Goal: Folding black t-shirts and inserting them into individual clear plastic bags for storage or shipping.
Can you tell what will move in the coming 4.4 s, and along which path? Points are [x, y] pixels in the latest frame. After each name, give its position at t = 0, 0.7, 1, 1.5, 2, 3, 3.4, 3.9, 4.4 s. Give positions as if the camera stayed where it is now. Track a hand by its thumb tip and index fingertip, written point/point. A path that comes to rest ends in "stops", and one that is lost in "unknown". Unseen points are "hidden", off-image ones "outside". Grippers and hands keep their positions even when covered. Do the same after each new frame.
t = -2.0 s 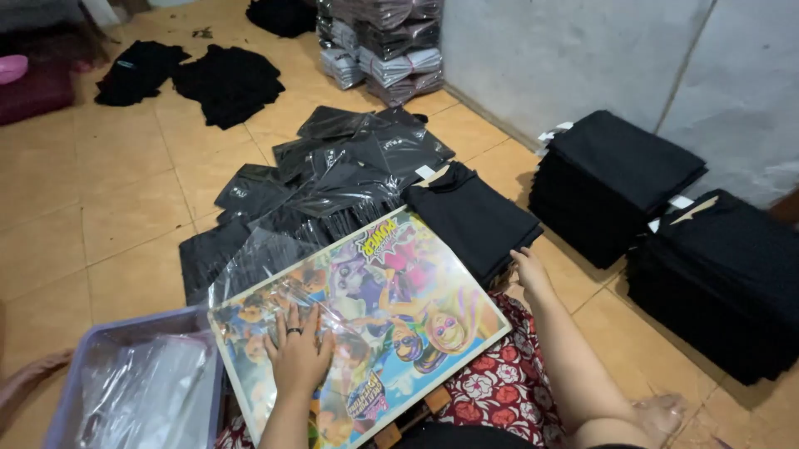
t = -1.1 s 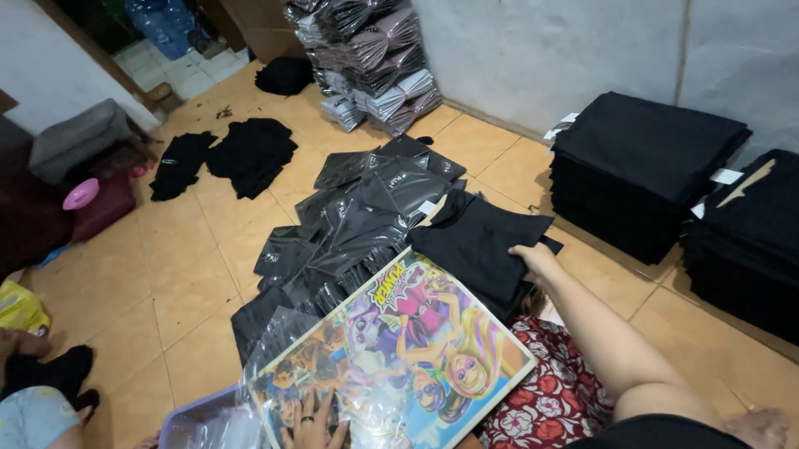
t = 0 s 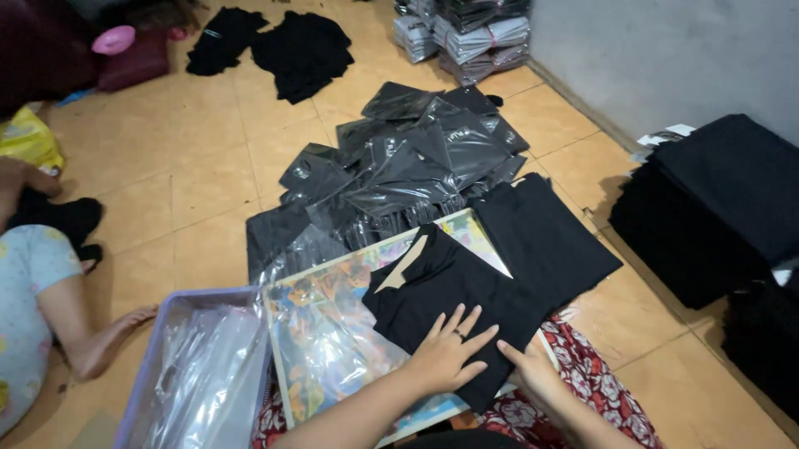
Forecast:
folded black t-shirt: [456, 306] [456, 312] [444, 318] [443, 313] [444, 314] [460, 311] [466, 315] [429, 338] [490, 297]
left hand: [486, 363]/[498, 327] [378, 288]/[366, 299] [399, 318]/[385, 323] [384, 301]/[372, 294] [387, 301]/[374, 299] [396, 256]/[382, 231] [403, 304]/[384, 260] [397, 297]/[406, 284] [370, 360]/[365, 326]
right hand: [499, 341]/[504, 317] [520, 299]/[514, 303] [444, 249]/[452, 238] [445, 241]/[456, 232] [443, 258]/[461, 243] [429, 265]/[430, 255] [475, 260]/[470, 263] [435, 286]/[433, 291] [495, 234]/[499, 248]

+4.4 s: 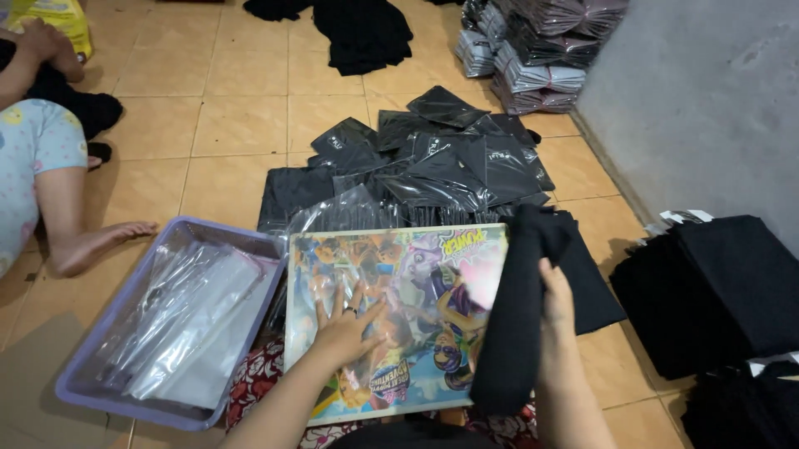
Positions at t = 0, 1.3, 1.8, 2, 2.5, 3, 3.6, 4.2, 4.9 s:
folded black t-shirt: [518, 312] [449, 354] [447, 365] [437, 366] [425, 322] [421, 310] [418, 310] [411, 311] [413, 314]
clear plastic bag: [353, 287] [361, 280] [383, 286] [392, 285] [426, 271] [389, 269] [395, 272] [390, 273] [395, 277]
left hand: [384, 338]/[384, 305] [378, 297]/[382, 283] [424, 308]/[422, 309] [444, 312]/[438, 312] [400, 290]/[390, 268] [379, 296]/[379, 279] [367, 292]/[355, 287] [379, 292]/[357, 285] [380, 306]/[344, 283]
right hand: [542, 255]/[541, 269] [424, 300]/[420, 307] [419, 312]/[419, 309] [422, 305]/[417, 305] [443, 278]/[437, 267] [401, 277]/[403, 250] [394, 307]/[404, 290] [392, 320]/[380, 296] [407, 330]/[399, 301]

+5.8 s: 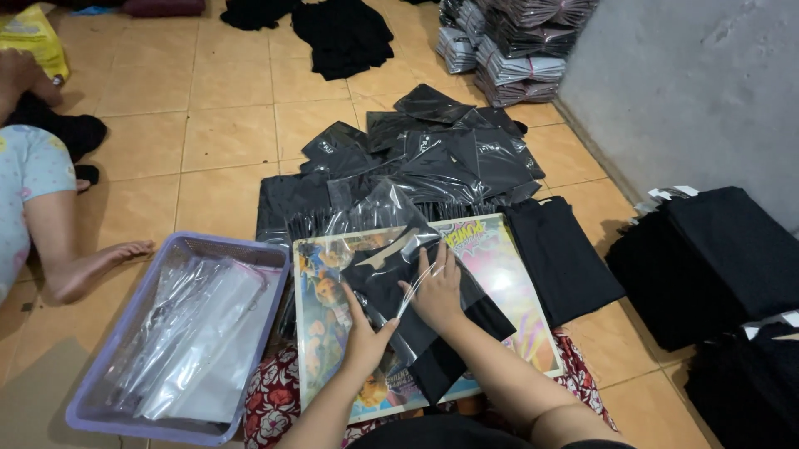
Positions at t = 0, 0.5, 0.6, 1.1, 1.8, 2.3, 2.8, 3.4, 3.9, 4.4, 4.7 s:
folded black t-shirt: [424, 309] [425, 310] [425, 311] [424, 308] [420, 301] [421, 301] [418, 300] [417, 302] [418, 288] [456, 329] [445, 324]
clear plastic bag: [404, 274] [402, 276] [401, 277] [403, 275] [403, 272] [402, 262] [403, 261] [408, 266] [418, 288] [456, 322] [444, 313]
left hand: [395, 319]/[340, 284] [402, 320]/[348, 282] [401, 322]/[349, 283] [399, 319]/[348, 283] [369, 286]/[329, 264] [367, 285]/[328, 266] [377, 338]/[376, 332] [368, 347]/[370, 354] [348, 295]/[350, 305] [353, 292]/[357, 310] [322, 285]/[326, 301]
right hand: [401, 282]/[424, 249] [406, 280]/[413, 246] [407, 276]/[422, 241] [398, 312]/[400, 272] [402, 327]/[389, 293] [380, 311]/[377, 272] [489, 296]/[481, 288] [480, 319]/[477, 326] [493, 276]/[486, 280] [595, 257]/[581, 257] [583, 250]/[569, 250]

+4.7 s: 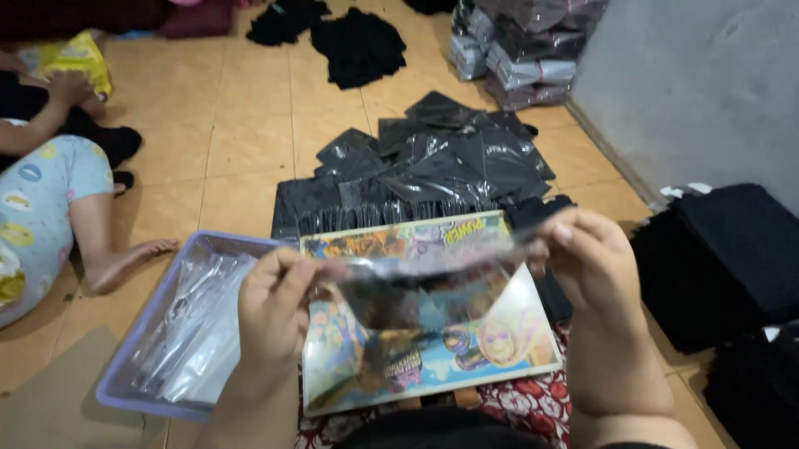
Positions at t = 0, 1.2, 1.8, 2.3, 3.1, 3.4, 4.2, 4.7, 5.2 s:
folded black t-shirt: [422, 297] [402, 250] [404, 253] [407, 255] [406, 254] [406, 254] [404, 254] [403, 265] [407, 276]
clear plastic bag: [422, 287] [404, 260] [406, 264] [408, 266] [410, 265] [408, 265] [408, 266] [405, 269] [410, 281]
left hand: [308, 257]/[313, 273] [418, 302]/[424, 281] [434, 308]/[437, 276] [435, 309]/[437, 277] [442, 327]/[438, 275] [431, 309]/[434, 283] [414, 303]/[415, 311] [450, 322]/[447, 321] [369, 261]/[346, 236]
right hand: [557, 229]/[545, 230] [432, 338]/[428, 327] [437, 347]/[441, 344] [440, 344]/[447, 346] [496, 363]/[502, 370] [671, 358]/[668, 358] [471, 346]/[458, 337] [373, 271]/[367, 246] [372, 280]/[376, 233]

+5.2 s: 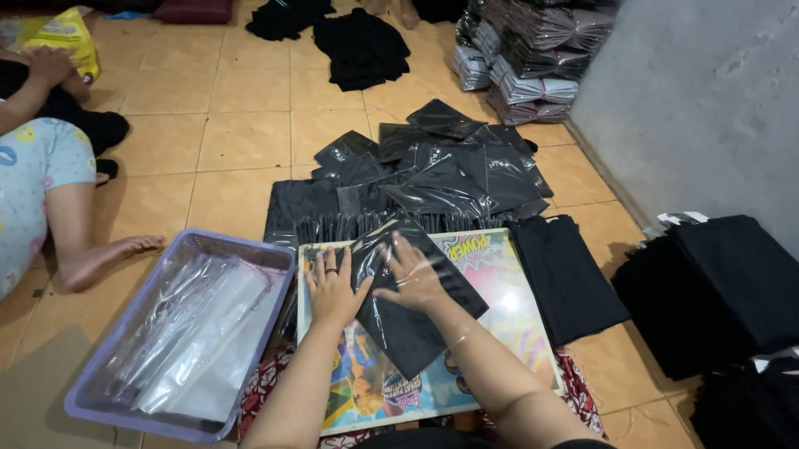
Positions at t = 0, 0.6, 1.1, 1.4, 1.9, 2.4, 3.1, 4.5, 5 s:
folded black t-shirt: [409, 294] [413, 295] [408, 296] [408, 284] [438, 237] [434, 250] [438, 252] [419, 242] [407, 279]
clear plastic bag: [412, 299] [417, 303] [412, 303] [419, 294] [449, 226] [443, 245] [447, 246] [425, 254] [410, 289]
left hand: [371, 277]/[348, 249] [368, 288]/[360, 256] [423, 400]/[419, 401] [403, 349]/[407, 350] [335, 151]/[332, 150] [345, 200]/[345, 204] [365, 203]/[366, 208] [364, 301]/[364, 301] [365, 374]/[368, 368]
right hand: [373, 297]/[379, 247] [541, 344]/[532, 336] [504, 324]/[494, 320] [513, 296]/[510, 296] [575, 139]/[573, 131] [546, 195]/[539, 192] [553, 190]/[548, 195] [512, 281]/[510, 281] [478, 356]/[472, 351]

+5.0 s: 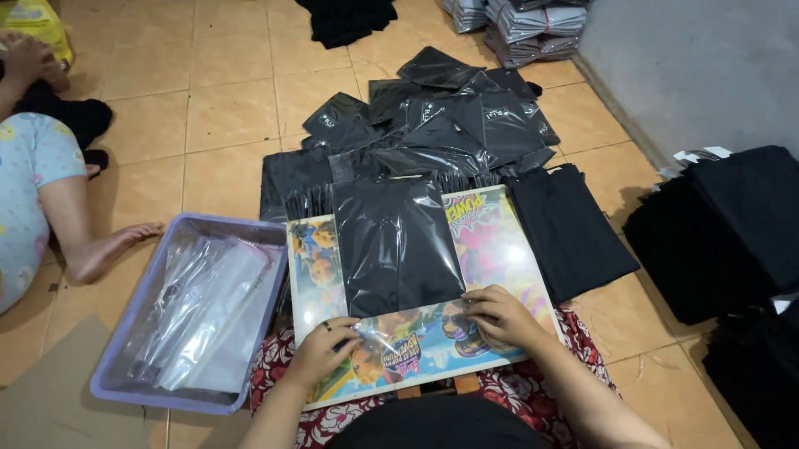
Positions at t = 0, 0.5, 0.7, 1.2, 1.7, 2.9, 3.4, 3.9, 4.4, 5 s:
left hand: [358, 343]/[361, 336] [354, 339]/[359, 328] [349, 336]/[358, 326] [343, 307]/[352, 316] [346, 310]/[350, 313] [345, 298]/[344, 304] [345, 296]/[343, 303] [347, 295]/[341, 306] [339, 296]/[346, 271] [385, 304]/[396, 272]
right hand: [470, 317]/[463, 313] [468, 315]/[464, 312] [475, 306]/[468, 303] [474, 289]/[471, 294] [472, 293]/[468, 293] [468, 278]/[465, 286] [467, 277]/[465, 287] [464, 277]/[464, 283] [460, 276]/[462, 259] [415, 295]/[418, 282]

